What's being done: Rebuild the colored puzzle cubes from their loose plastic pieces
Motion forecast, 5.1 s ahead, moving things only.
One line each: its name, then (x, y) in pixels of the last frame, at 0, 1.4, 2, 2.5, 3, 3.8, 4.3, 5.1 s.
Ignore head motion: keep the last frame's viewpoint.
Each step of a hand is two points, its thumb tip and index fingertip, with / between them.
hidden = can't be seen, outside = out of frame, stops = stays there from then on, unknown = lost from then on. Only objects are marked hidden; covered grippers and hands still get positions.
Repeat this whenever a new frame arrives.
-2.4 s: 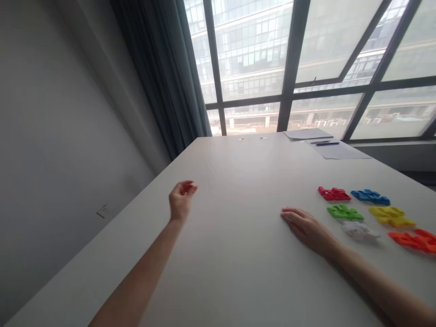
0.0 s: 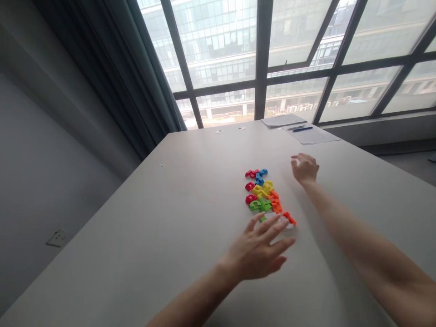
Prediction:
pile of colored plastic puzzle pieces: (266, 195) (203, 207) (197, 201) (172, 205) (166, 202) (159, 203) stops
left hand: (285, 257)/(294, 240) (229, 240)/(236, 237) (186, 224)/(193, 207) (159, 212)/(154, 198) (185, 216)/(194, 205) (195, 209)/(197, 199) (197, 227)/(201, 211) (196, 227)/(200, 212)
right hand: (293, 160)/(290, 158) (223, 177)/(217, 172) (207, 188)/(207, 183) (177, 187)/(179, 182) (245, 188)/(241, 188) (292, 222)/(284, 215) (294, 226)/(283, 211) (294, 223)/(283, 212)

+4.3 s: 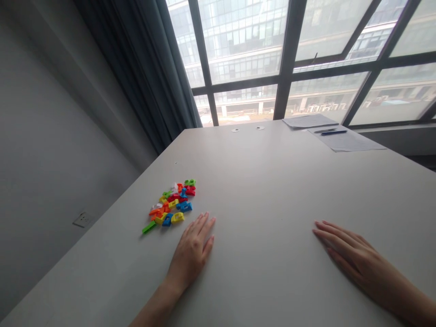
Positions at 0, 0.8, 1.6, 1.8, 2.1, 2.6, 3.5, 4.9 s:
left hand: (211, 236)/(216, 218) (210, 236)/(214, 219) (217, 238)/(223, 223) (220, 242)/(230, 229) (220, 243)/(230, 229) (220, 243)/(230, 229) (220, 243)/(231, 229) (145, 200)/(150, 194)
right hand: (329, 253)/(314, 232) (329, 250)/(313, 232) (322, 245)/(307, 231) (304, 241)/(291, 228) stops

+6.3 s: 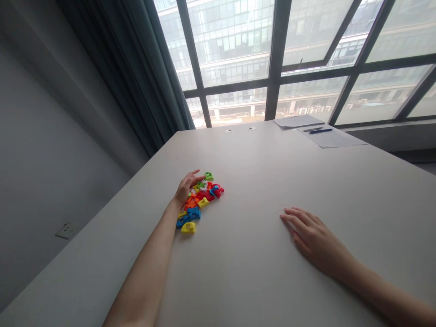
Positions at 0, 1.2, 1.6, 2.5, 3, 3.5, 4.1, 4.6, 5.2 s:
pile of colored plastic puzzle pieces: (198, 200) (238, 212) (238, 212) (238, 212) (241, 214) (247, 211) (253, 215) (257, 216) (257, 216)
yellow plastic puzzle piece: (189, 227) (210, 246) (210, 246) (210, 246) (218, 236) (228, 228) (232, 230) stops
green plastic puzzle piece: (208, 176) (212, 174) (228, 177) (252, 190) (252, 190) (252, 190) hidden hidden hidden
left hand: (195, 175)/(200, 171) (210, 171)/(213, 164) (223, 175)/(227, 169) (215, 210)/(220, 191) (226, 249)/(221, 208) (239, 241)/(231, 198) (245, 243)/(235, 201) (241, 245)/(239, 211) (230, 238)/(232, 227)
right hand: (294, 230)/(281, 218) (294, 232)/(280, 219) (294, 231)/(281, 218) (294, 230)/(281, 219) (294, 232)/(281, 219) (270, 194)/(263, 186) (265, 196)/(258, 192) (295, 206)/(287, 197) (295, 211)/(287, 204)

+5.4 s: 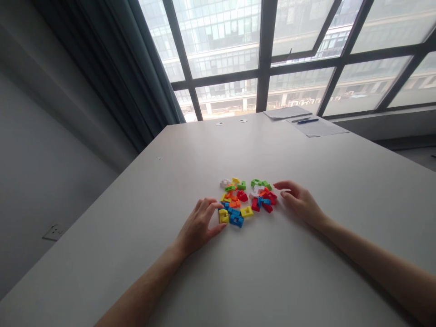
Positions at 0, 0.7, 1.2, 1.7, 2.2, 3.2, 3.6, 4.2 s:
yellow plastic puzzle piece: (223, 216) (224, 215) (218, 208) (222, 210) (239, 229) (246, 237) (250, 235) (249, 230)
left hand: (223, 222)/(223, 210) (224, 220)/(226, 207) (210, 204)/(223, 200) (222, 216)/(224, 205) (242, 237)/(236, 221) (251, 253)/(242, 228) (248, 246)/(243, 237) (244, 237)/(244, 231)
right hand: (281, 193)/(275, 187) (283, 193)/(276, 189) (272, 226)/(259, 229) (270, 228)/(259, 231) (257, 234)/(254, 231) (250, 240)/(248, 231) (252, 240)/(254, 230) (255, 230)/(256, 228)

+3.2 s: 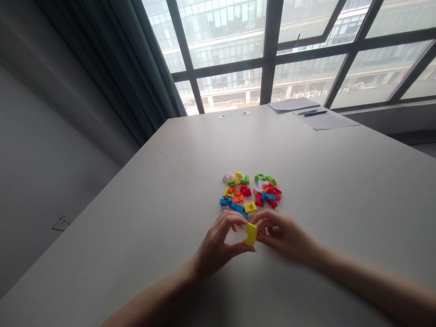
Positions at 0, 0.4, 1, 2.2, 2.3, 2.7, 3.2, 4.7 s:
yellow plastic puzzle piece: (251, 234) (254, 232) (253, 228) (253, 226) (252, 226) (252, 226) (253, 227) (275, 192)
left hand: (256, 251)/(246, 226) (253, 244)/(247, 235) (248, 235)/(248, 229) (247, 235)/(244, 223) (246, 234)/(245, 222) (246, 235)/(244, 223) (247, 236)/(248, 221) (232, 220)/(235, 214)
right hand: (255, 238)/(253, 228) (256, 237)/(259, 228) (260, 228)/(261, 225) (259, 233)/(257, 224) (259, 233)/(257, 224) (259, 234)/(256, 223) (260, 234)/(256, 227) (280, 197)/(278, 187)

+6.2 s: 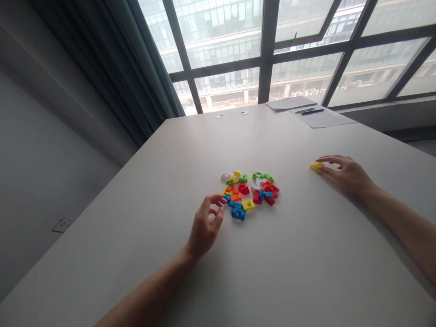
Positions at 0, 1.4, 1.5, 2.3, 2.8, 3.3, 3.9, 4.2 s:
yellow plastic puzzle piece: (228, 191) (226, 188) (225, 186) (245, 205) stops
left hand: (222, 207)/(224, 199) (226, 190)/(221, 189) (225, 189)/(220, 187) (248, 215)/(242, 202) (246, 211)/(244, 199) (244, 209)/(242, 203) (246, 210)/(245, 196) (245, 209)/(244, 197)
right hand: (319, 166)/(316, 162) (270, 178)/(263, 178) (270, 177)/(263, 177) (251, 208)/(250, 203) (255, 202)/(250, 204) (252, 208)/(249, 203) (254, 205)/(252, 205) (255, 205)/(251, 205)

